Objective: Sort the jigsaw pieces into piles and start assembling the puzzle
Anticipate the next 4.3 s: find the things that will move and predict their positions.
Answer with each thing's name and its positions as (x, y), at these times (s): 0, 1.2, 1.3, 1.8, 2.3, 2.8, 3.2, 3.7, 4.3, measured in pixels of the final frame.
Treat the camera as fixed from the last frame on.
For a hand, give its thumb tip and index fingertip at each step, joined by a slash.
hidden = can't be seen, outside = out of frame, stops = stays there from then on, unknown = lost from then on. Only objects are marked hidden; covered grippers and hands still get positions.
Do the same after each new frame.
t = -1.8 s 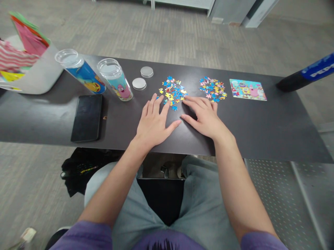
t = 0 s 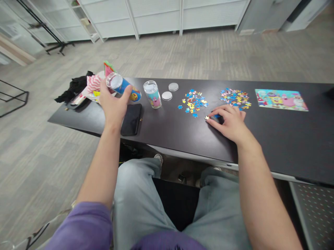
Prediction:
blue cartoon puzzle tube: (123, 87) (153, 109) (151, 110) (152, 103) (152, 101) (155, 102) stops
yellow jigsaw piece: (207, 118) (207, 117) (206, 117) (206, 118) (206, 118) (206, 121) (206, 124) stops
left hand: (134, 87)/(118, 79) (162, 119)/(147, 106) (162, 119)/(148, 106) (162, 113)/(148, 105) (159, 113)/(143, 103) (195, 123)/(196, 118) (189, 119)/(190, 109) (191, 120)/(194, 112) (202, 125)/(202, 110)
right hand: (207, 120)/(208, 120) (206, 119)/(207, 118) (205, 119)/(206, 118) (205, 119)/(205, 119) (205, 120)/(205, 119) (214, 121)/(207, 118) (208, 124)/(208, 125) stops

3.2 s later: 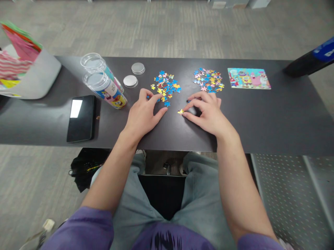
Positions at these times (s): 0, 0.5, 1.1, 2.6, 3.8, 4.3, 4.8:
yellow jigsaw piece: (181, 112) (180, 114) (180, 114) (184, 111) (178, 120) stops
yellow jigsaw piece: hidden hidden hidden (169, 121) (175, 120) stops
left hand: (162, 108)/(162, 96) (165, 109)/(167, 99) (176, 114)/(175, 97) (167, 123)/(170, 120) (174, 120)/(172, 119) (173, 117)/(173, 116) (175, 117)/(173, 118)
right hand: (183, 113)/(183, 113) (183, 113)/(182, 111) (181, 113)/(180, 113) (183, 113)/(183, 109) (178, 120)/(176, 117) (184, 112)/(183, 113) (185, 110)/(183, 110)

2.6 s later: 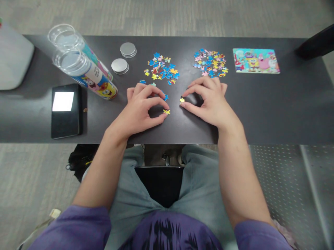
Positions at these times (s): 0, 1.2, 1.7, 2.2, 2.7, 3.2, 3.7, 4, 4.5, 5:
yellow jigsaw piece: (182, 101) (176, 111) (176, 111) (176, 111) (176, 111) (180, 111) stops
yellow jigsaw piece: (166, 112) (173, 111) (174, 110) (173, 110) (175, 112) (177, 111) stops
left hand: (165, 115)/(167, 111) (172, 111)/(170, 110) (171, 108)/(170, 106) (173, 108)/(171, 109) (164, 103)/(169, 95) (153, 96)/(159, 88) (168, 100)/(169, 82) (168, 102)/(171, 86) (162, 93)/(156, 73) (159, 103)/(143, 80)
right hand: (181, 102)/(181, 98) (176, 111)/(174, 107) (183, 102)/(181, 103) (183, 99)/(182, 100) (178, 102)/(174, 101) (179, 110)/(179, 112) (181, 105)/(179, 105) (181, 104)/(179, 104) stops

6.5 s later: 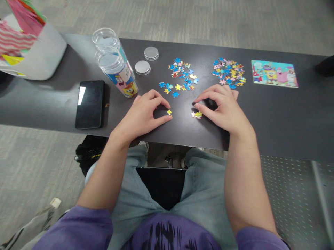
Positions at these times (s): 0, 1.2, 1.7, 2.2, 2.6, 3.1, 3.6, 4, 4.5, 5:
yellow jigsaw piece: (170, 112) (189, 114) stops
yellow jigsaw piece: (178, 87) (178, 87) (178, 87) (178, 87) (178, 87) (177, 87) (178, 101) (178, 101) (180, 103) (183, 102)
left hand: (168, 117)/(168, 110) (186, 118)/(187, 113) (187, 112)/(188, 110) (185, 109)/(185, 109) (166, 101)/(168, 92) (171, 106)/(173, 92) (169, 107)/(166, 83) (175, 103)/(176, 99) (178, 103)/(179, 98) (179, 103)/(181, 102)
right hand: (196, 104)/(191, 105) (195, 112)/(194, 114) (196, 111)/(194, 115) (196, 111)/(194, 111) (203, 104)/(199, 101) (176, 106)/(174, 90) (181, 105)/(176, 103) (206, 101)/(194, 91) (205, 103)/(194, 102) (204, 107)/(192, 104)

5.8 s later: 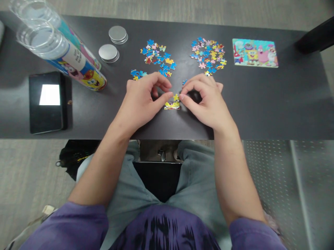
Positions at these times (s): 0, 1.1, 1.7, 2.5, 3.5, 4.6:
blue and yellow jigsaw piece: hidden (162, 73) (162, 73) (162, 84) (164, 91) (176, 92)
left hand: (170, 96)/(170, 91) (166, 107)/(164, 100) (149, 102)/(149, 100) (143, 104)/(145, 103) (160, 108)/(161, 107) (167, 109)/(170, 107)
right hand: (178, 93)/(172, 93) (182, 91)/(180, 92) (172, 84)/(167, 77) (166, 89)/(164, 82) (169, 89)/(167, 89) (179, 87)/(175, 89)

